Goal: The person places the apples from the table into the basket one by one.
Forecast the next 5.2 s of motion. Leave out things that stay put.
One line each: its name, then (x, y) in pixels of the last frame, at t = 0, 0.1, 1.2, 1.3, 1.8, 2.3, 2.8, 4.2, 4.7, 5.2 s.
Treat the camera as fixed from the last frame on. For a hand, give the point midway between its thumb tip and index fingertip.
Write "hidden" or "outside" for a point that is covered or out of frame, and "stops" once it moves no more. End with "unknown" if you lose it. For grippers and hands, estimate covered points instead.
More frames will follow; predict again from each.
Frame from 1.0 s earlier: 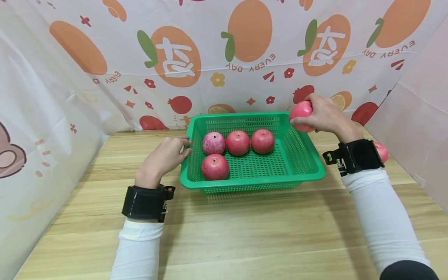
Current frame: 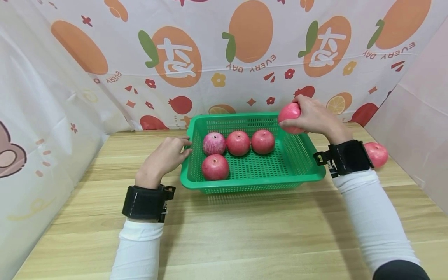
red apple: (292, 118) (290, 119) (279, 123) (278, 124) (274, 126) (269, 129) (264, 132) (254, 140) (251, 144) (249, 147)
right hand: (276, 114) (274, 115) (263, 122) (262, 123) (258, 125) (252, 127) (248, 130) (235, 139) (232, 144) (229, 147)

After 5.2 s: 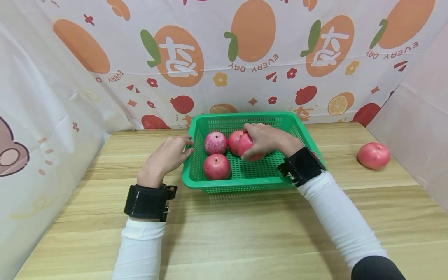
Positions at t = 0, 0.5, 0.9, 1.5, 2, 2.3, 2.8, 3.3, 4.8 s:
red apple: (251, 147) (249, 151) (248, 153) (248, 159) (245, 166) stops
right hand: (231, 147) (229, 150) (228, 152) (227, 162) (227, 166) (227, 168) (226, 168) (226, 168) (236, 142)

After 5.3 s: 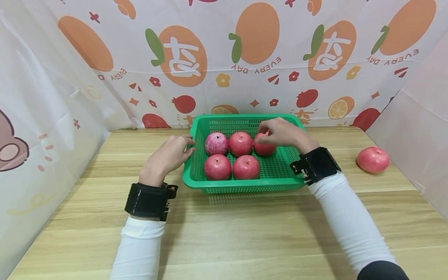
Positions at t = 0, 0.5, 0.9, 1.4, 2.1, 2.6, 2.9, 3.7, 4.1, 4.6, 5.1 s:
right hand: (247, 139) (256, 136) (265, 132) (279, 129) (290, 132) (296, 133) (303, 134) (319, 135) (325, 134) (330, 137) (336, 139)

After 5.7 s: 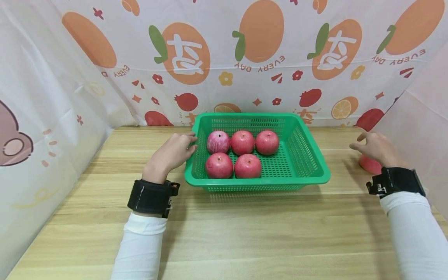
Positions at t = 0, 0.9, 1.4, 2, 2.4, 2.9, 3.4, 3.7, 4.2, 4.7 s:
red apple: (374, 162) (369, 160) (369, 160) (370, 161) (370, 154) (367, 149) (362, 143) (360, 141) (356, 138) (352, 134)
right hand: (346, 143) (353, 158) (353, 158) (354, 157) (356, 150) (355, 144) (350, 137) (348, 134) (344, 131) (340, 128)

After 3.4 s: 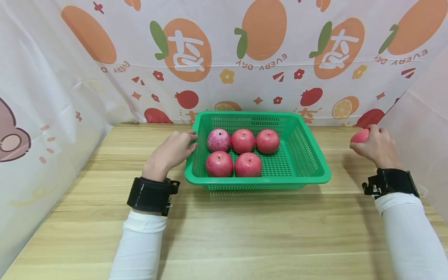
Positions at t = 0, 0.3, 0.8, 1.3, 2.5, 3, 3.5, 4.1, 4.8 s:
red apple: (364, 142) (362, 140) (359, 137) (355, 133) (344, 125) (340, 121) (336, 115) (327, 113) (312, 114)
right hand: (351, 137) (349, 134) (345, 131) (341, 128) (331, 119) (325, 115) (321, 109) (311, 107) (295, 110)

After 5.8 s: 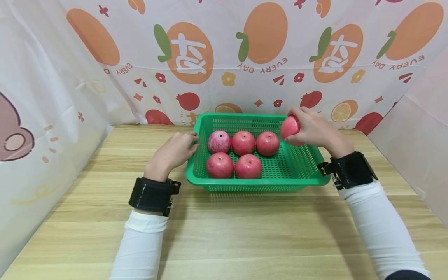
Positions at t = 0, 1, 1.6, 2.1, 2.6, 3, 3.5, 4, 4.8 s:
red apple: (293, 130) (286, 141) (282, 149) (280, 153) (281, 158) (281, 162) (280, 168) stops
right hand: (276, 128) (268, 140) (261, 147) (259, 152) (261, 160) (261, 163) (264, 165) (264, 165) (280, 133)

